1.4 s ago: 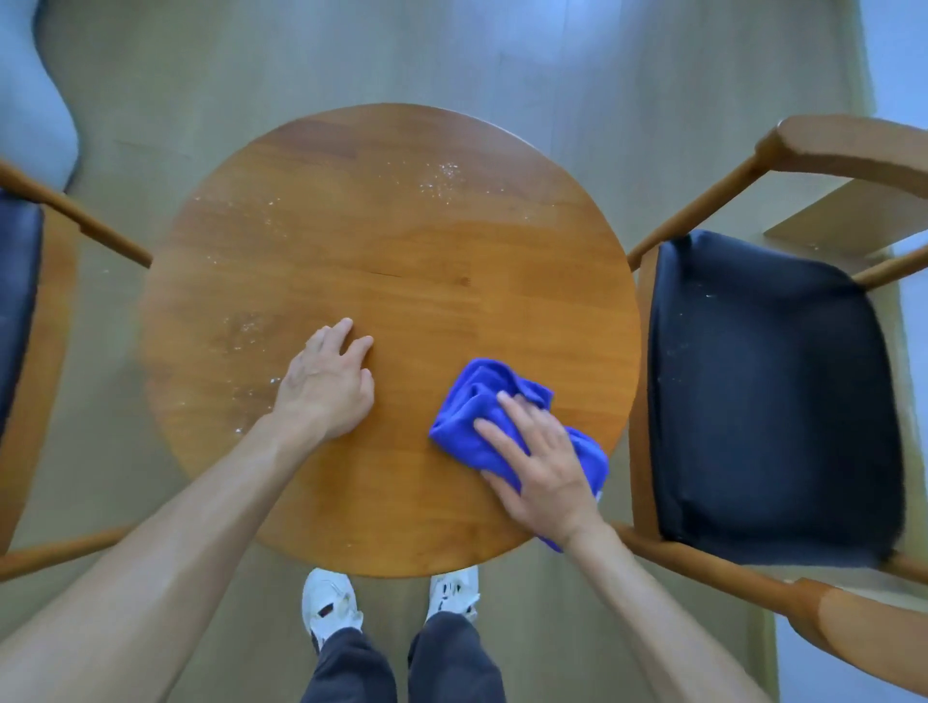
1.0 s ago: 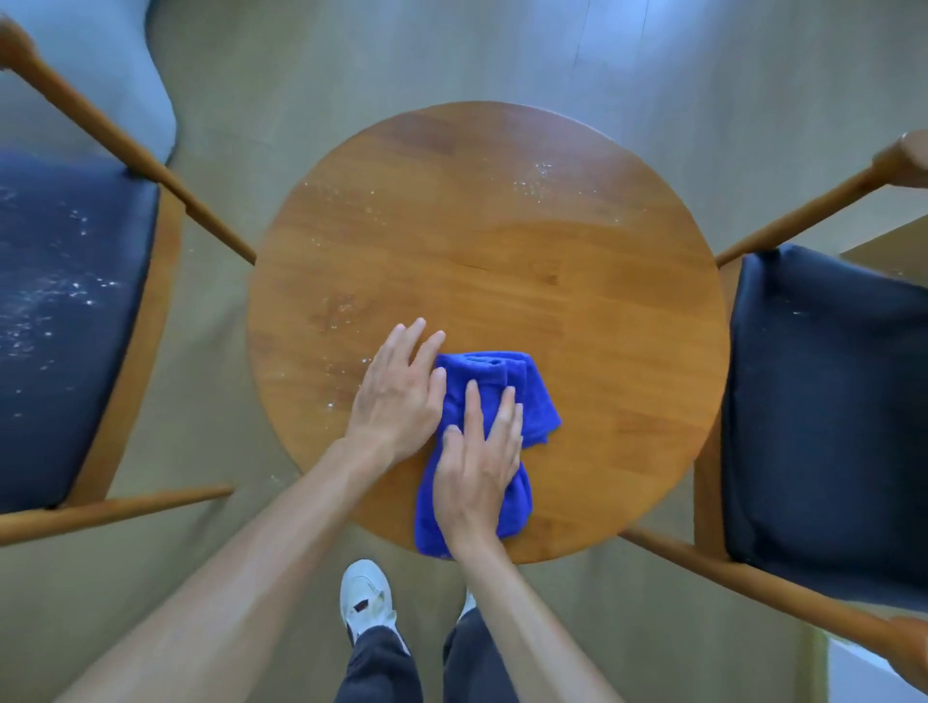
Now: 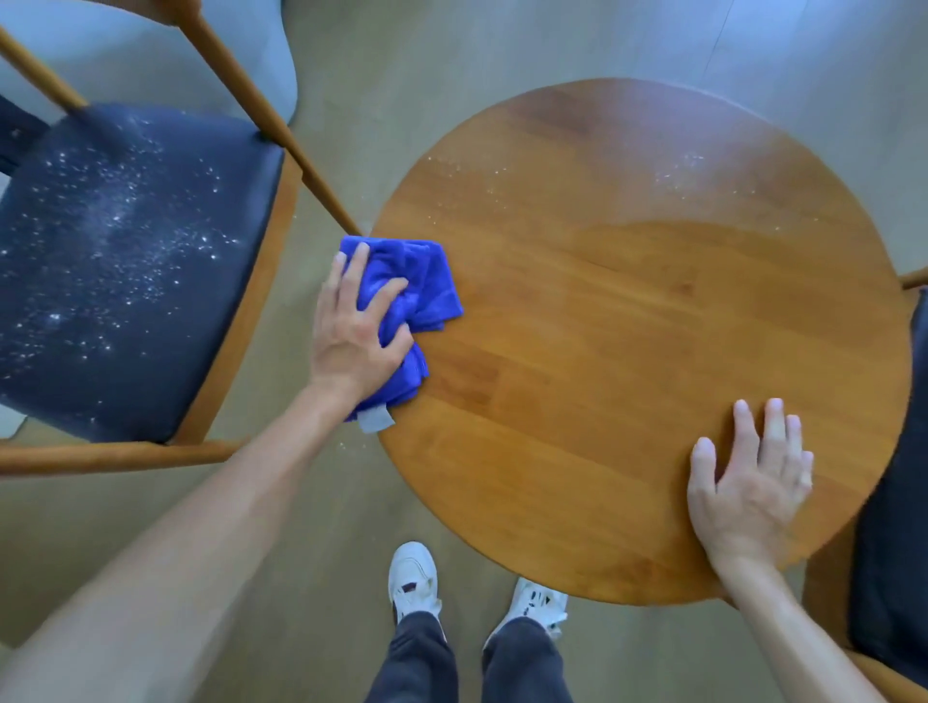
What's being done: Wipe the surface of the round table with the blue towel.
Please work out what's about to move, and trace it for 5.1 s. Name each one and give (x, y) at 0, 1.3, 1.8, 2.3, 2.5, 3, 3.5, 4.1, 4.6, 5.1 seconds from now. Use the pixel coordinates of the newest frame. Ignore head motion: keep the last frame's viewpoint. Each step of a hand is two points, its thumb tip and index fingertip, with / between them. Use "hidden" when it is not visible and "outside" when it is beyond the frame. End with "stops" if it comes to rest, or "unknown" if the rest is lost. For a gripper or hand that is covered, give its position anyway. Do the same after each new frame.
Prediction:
blue towel: (394, 319) (537, 316) (454, 148) (628, 249) (578, 248) (575, 188) (683, 168) (854, 358) (694, 173) (630, 136)
left hand: (402, 326)/(399, 287) (550, 334)/(572, 309) (476, 134)/(468, 117) (590, 206)/(596, 176) (429, 185)/(427, 171) (479, 181)/(466, 167) (531, 210)/(519, 168) (532, 206)/(519, 163) (530, 208)/(519, 164) (529, 193)/(516, 154)
right hand: (714, 443)/(750, 411) (616, 339)/(625, 313) (601, 339)/(623, 311) (611, 246)/(671, 222) (516, 222)/(565, 188) (543, 185)/(552, 147) (654, 133)/(703, 108) (858, 313)/(921, 324) (670, 193)/(673, 144) (594, 114)/(636, 78)

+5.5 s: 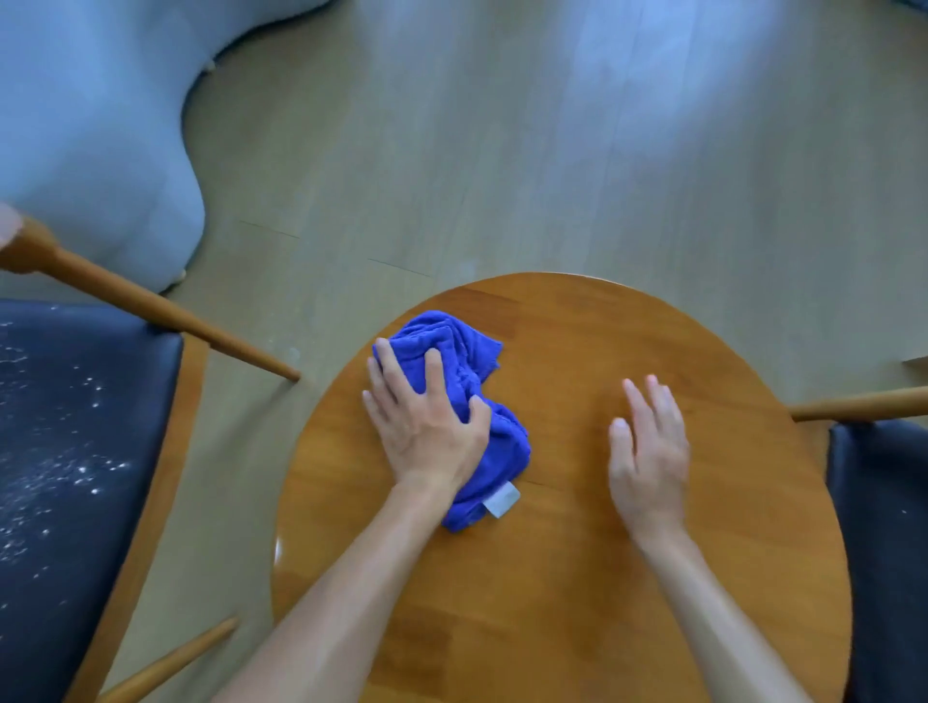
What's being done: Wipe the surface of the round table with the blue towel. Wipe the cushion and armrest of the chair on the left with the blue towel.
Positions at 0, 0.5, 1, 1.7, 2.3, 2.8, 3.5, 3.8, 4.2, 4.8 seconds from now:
blue towel: (452, 410) (411, 386) (508, 676) outside outside (701, 592) outside outside outside (922, 608)
left hand: (474, 397)/(431, 351) (430, 386)/(433, 336) (556, 683)/(584, 629) outside (423, 594)/(414, 531) (434, 591)/(417, 534) (613, 662)/(603, 589) (824, 690)/(812, 625) outside outside
right hand: (621, 422)/(625, 387) (628, 435)/(643, 405) (635, 440)/(643, 407) (662, 562)/(654, 517) outside (648, 556)/(673, 517) outside/(701, 699) outside outside outside

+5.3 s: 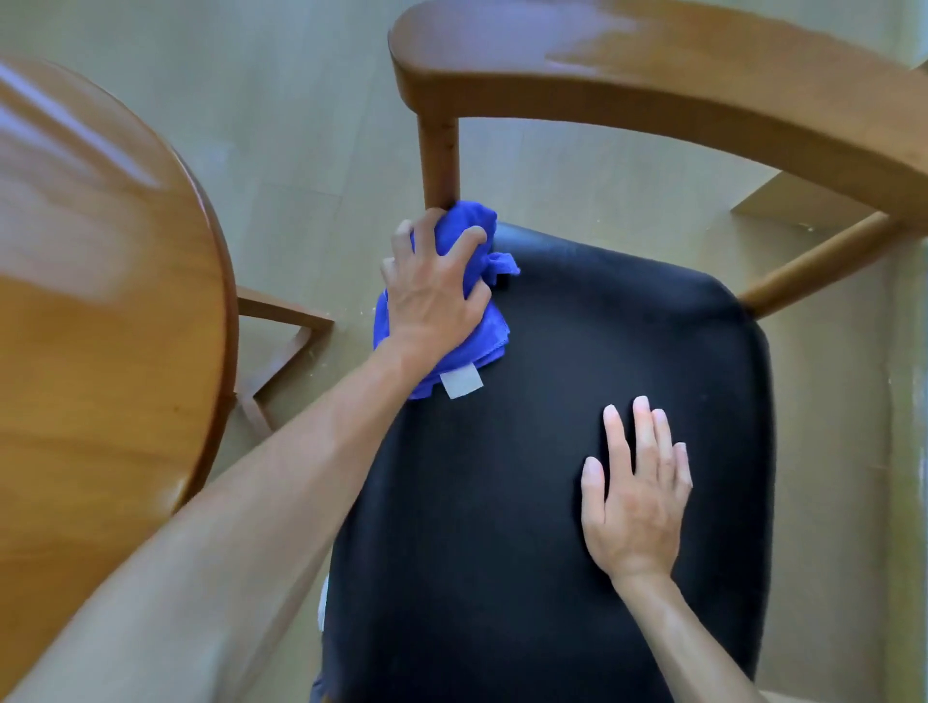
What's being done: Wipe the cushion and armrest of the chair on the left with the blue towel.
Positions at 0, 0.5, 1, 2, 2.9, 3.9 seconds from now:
blue towel: (445, 302) (407, 501) (368, 482) (402, 669) (523, 583) (640, 489)
left hand: (465, 277)/(465, 244) (418, 496)/(430, 466) (364, 449)/(369, 420) outside/(443, 690) (405, 458)/(434, 415) (400, 439)/(435, 401)
right hand: (599, 456)/(620, 409) (598, 457)/(620, 410) (599, 455)/(620, 408) (594, 456)/(612, 412) (521, 559)/(480, 549) (641, 495)/(634, 441)

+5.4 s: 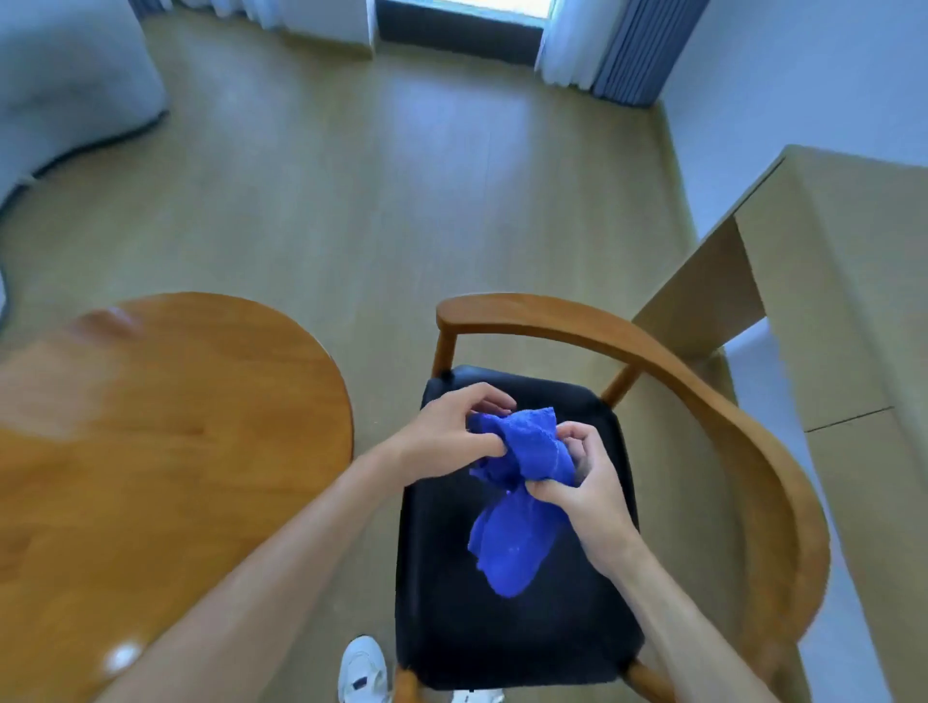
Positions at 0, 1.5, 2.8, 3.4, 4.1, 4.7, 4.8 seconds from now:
blue towel: (519, 490) hidden hidden hidden outside hidden hidden

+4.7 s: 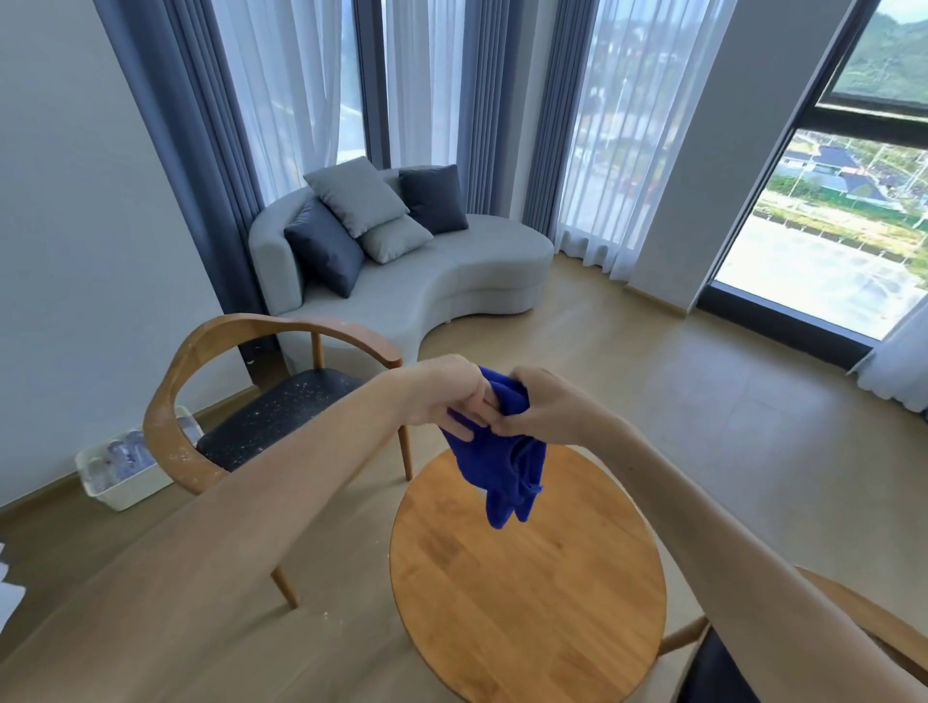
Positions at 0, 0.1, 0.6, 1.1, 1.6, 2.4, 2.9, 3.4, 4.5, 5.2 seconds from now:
blue towel: (499, 446) (503, 437) (490, 404) (471, 403) (429, 387) (110, 355) (226, 364) (266, 376) (333, 383) (333, 397)
left hand: (475, 410)/(499, 413) (469, 397)/(478, 394) (474, 370)/(463, 355) (480, 318)/(453, 342) (409, 377)/(391, 340) (110, 322)/(108, 299) (171, 333)/(178, 319) (235, 322)/(247, 315) (307, 332)/(310, 321) (308, 332)/(312, 319)
right hand: (495, 424)/(506, 409) (514, 408)/(507, 397) (541, 375)/(533, 370) (484, 335)/(486, 357) (438, 380)/(419, 333) (98, 354)/(135, 329) (226, 365)/(233, 341) (267, 379)/(276, 360) (321, 387)/(337, 373) (324, 401)/(328, 386)

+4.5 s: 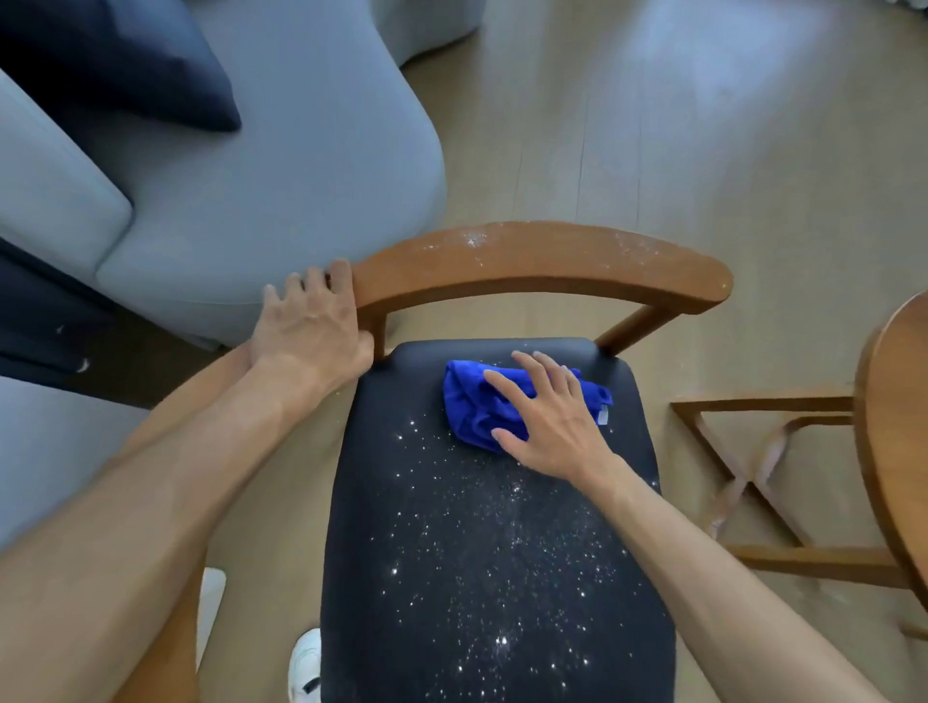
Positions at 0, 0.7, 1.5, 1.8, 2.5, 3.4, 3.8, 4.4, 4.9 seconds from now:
blue towel: (519, 406) (522, 426) (501, 348) (447, 480) (572, 369) (652, 413) outside (471, 421) (392, 638)
left hand: (356, 322)/(330, 281) (357, 320)/(331, 271) (349, 318)/(331, 267) (355, 316)/(332, 264) (354, 316)/(334, 268) (359, 318)/(332, 266) (361, 337)/(340, 253) (325, 385)/(320, 288) (318, 390)/(320, 289)
right hand: (497, 430)/(493, 372) (506, 446)/(477, 406) (484, 355)/(466, 313) (436, 499)/(408, 459) (561, 375)/(540, 336) (645, 429)/(622, 385) outside (454, 433)/(430, 390) (392, 652)/(334, 627)

